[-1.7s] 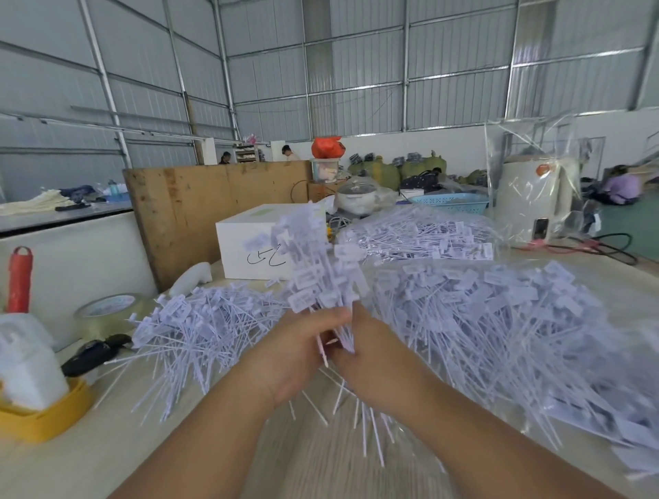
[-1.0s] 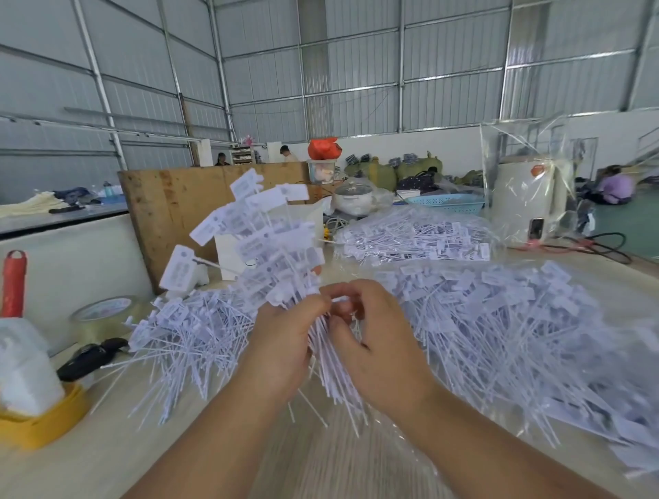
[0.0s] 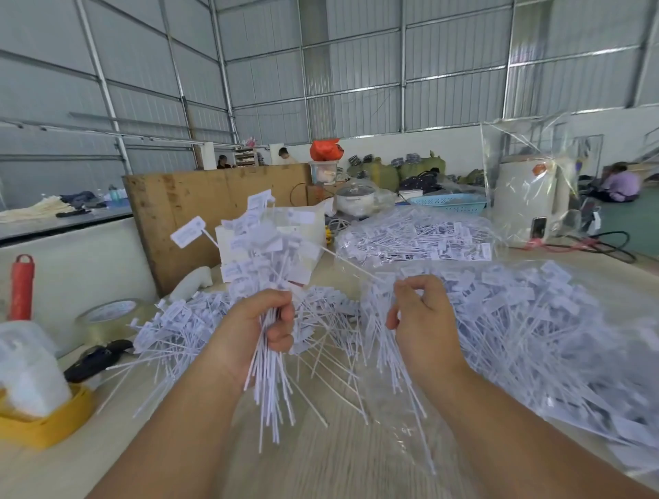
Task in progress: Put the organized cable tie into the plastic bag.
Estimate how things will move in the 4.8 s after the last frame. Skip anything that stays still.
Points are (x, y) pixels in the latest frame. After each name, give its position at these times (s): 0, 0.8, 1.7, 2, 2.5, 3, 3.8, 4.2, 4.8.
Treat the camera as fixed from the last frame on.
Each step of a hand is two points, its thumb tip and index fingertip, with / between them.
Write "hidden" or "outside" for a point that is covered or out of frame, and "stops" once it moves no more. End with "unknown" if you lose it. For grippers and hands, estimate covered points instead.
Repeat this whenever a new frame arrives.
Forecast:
bundle of white tag cable ties: (266, 283) (311, 289) (302, 279) (313, 279) (330, 274) (324, 282) (358, 282) (349, 285) (373, 295)
left hand: (291, 299)/(285, 310) (334, 323)/(330, 324) (347, 311)/(334, 289) (353, 300)/(348, 293) (376, 314)/(377, 323) (365, 334)/(363, 318) (372, 352)/(392, 340) (312, 288)/(278, 222) (355, 253)/(378, 233)
right hand: (398, 281)/(398, 289) (338, 298)/(338, 307) (308, 367)/(295, 341) (311, 366)/(304, 328) (324, 343)/(317, 339) (319, 380)/(308, 368) (319, 318)/(327, 308) (330, 328)/(336, 347) (327, 328)/(328, 326)

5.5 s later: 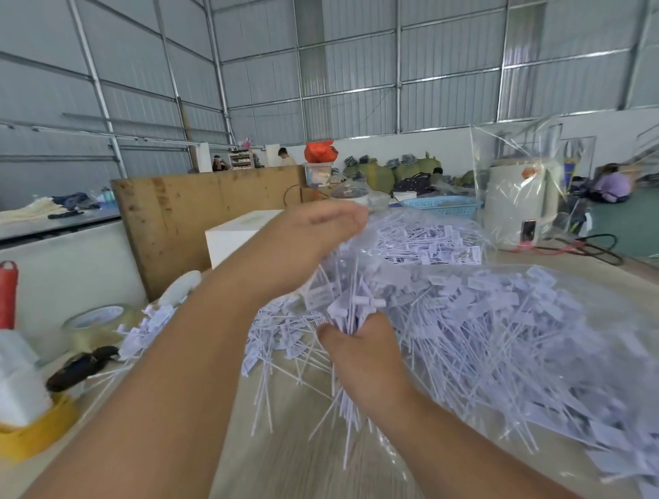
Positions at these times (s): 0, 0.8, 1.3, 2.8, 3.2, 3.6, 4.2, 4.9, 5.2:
bundle of white tag cable ties: (352, 303) (347, 309) (344, 306) (397, 264) (416, 277) (420, 285) (407, 288) (422, 282) (417, 270)
left hand: (372, 210)/(378, 203) (372, 221)/(364, 241) (363, 209)/(373, 217) (367, 421)/(388, 359) (372, 371)/(372, 362) (354, 301)/(365, 296) (353, 301)/(373, 304) (407, 338)/(386, 299) (405, 349)/(398, 358)
right hand: (322, 330)/(333, 356) (311, 330)/(321, 339) (312, 331)/(313, 330) (351, 275)/(362, 299) (371, 270)/(383, 291) (368, 276)/(375, 295) (361, 272)/(368, 297) (371, 281)/(390, 307) (370, 271)/(395, 296)

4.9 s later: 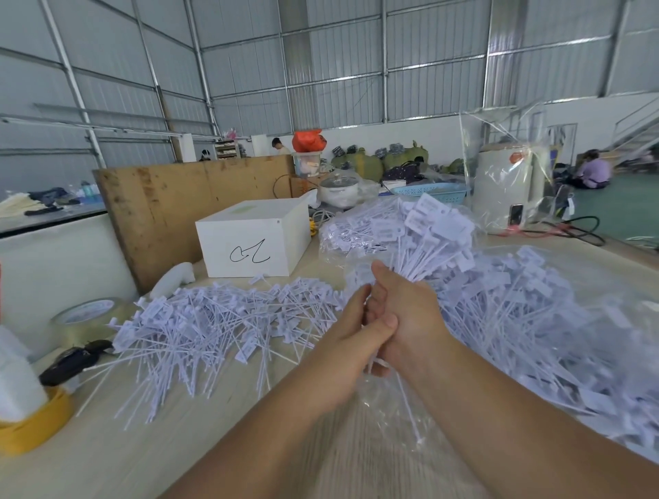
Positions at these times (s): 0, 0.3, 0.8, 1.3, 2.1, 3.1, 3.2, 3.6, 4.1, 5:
bundle of white tag cable ties: (420, 262) (416, 250) (551, 244) (534, 290) (492, 352) (603, 282) (593, 281) (599, 285) hidden hidden
large clear plastic bag of cable ties: (489, 322) (489, 322) (489, 322) (552, 337) (535, 337) (533, 331) (540, 330) (528, 331) (534, 332) (524, 328)
left hand: (408, 317)/(384, 281) (407, 327)/(399, 337) (503, 284)/(495, 281) (494, 347)/(471, 338) (395, 271)/(419, 282) (476, 358)/(443, 362) (526, 357)/(494, 321) (537, 335)/(534, 296) (558, 378)/(547, 357) (431, 422)/(420, 410)
right hand: (369, 264)/(389, 288) (369, 253)/(394, 277) (479, 232)/(516, 280) (478, 301)/(525, 318) (530, 417)/(548, 406) (562, 307)/(570, 324) (549, 310)/(585, 317) (555, 306)/(582, 331) (556, 315)/(556, 314) (465, 340)/(455, 284)

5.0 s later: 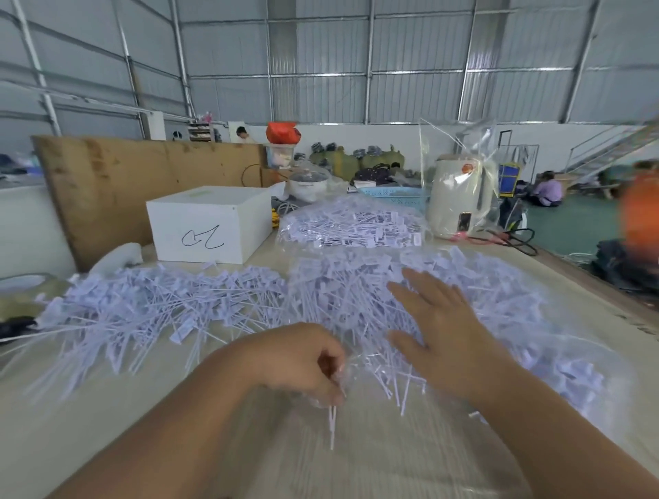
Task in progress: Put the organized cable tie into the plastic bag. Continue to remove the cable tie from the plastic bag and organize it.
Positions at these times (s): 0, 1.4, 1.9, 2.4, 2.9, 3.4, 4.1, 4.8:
bundle of white tag cable ties: hidden (239, 305) (234, 308) (241, 311) (237, 316) (237, 318) (249, 301) (278, 271)
left hand: (346, 401)/(337, 390) (253, 331)/(256, 333) (225, 330)/(222, 329) (233, 333)/(249, 280) (209, 276)/(214, 266) (225, 316)/(227, 312) (252, 315)/(236, 265) (237, 306)/(241, 279)
right hand: (385, 328)/(384, 276) (257, 305)/(264, 306) (243, 310)/(254, 305) (244, 297)/(249, 302) (237, 304)/(266, 279) (228, 306)/(241, 309) (226, 294)/(257, 287) (253, 277)/(285, 252)

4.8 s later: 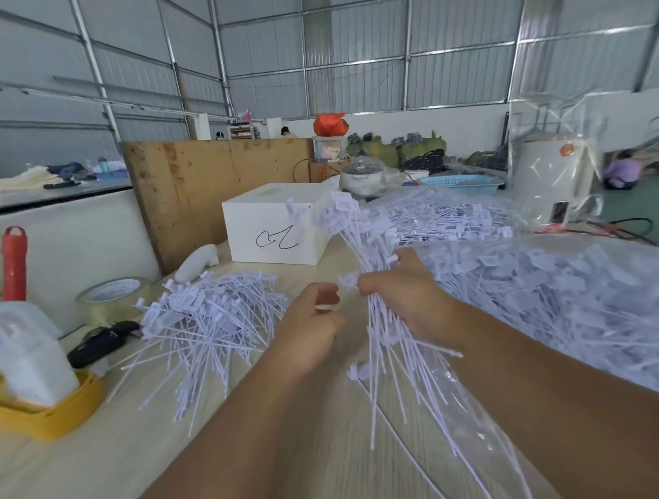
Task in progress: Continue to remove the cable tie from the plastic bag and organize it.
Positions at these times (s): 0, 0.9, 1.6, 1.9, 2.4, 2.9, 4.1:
bundle of white tag cable ties: (379, 278) (395, 344) (378, 353) (384, 350) (405, 291) (417, 274) (392, 302)
left hand: (340, 317)/(340, 286) (348, 341)/(335, 330) (358, 347)/(374, 353) (377, 346)/(385, 345) (372, 314)/(387, 311) (405, 298)/(420, 303) (296, 272)/(321, 271)
right hand: (357, 285)/(381, 256) (384, 368)/(404, 315) (353, 375)/(385, 316) (365, 369)/(387, 327) (382, 322)/(406, 277) (389, 309)/(416, 262) (399, 347)/(386, 280)

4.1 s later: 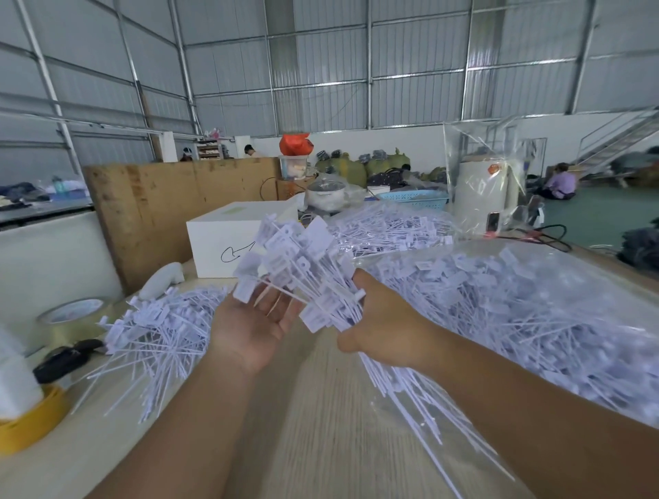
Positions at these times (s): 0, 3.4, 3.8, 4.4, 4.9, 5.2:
bundle of white tag cable ties: (335, 303) (393, 250) (383, 247) (409, 230) (405, 217) (412, 200)
right hand: (338, 341)/(328, 284) (366, 284)/(376, 254) (349, 279)/(365, 244) (380, 257)/(398, 225) (377, 247)/(397, 213) (381, 233)/(403, 195)

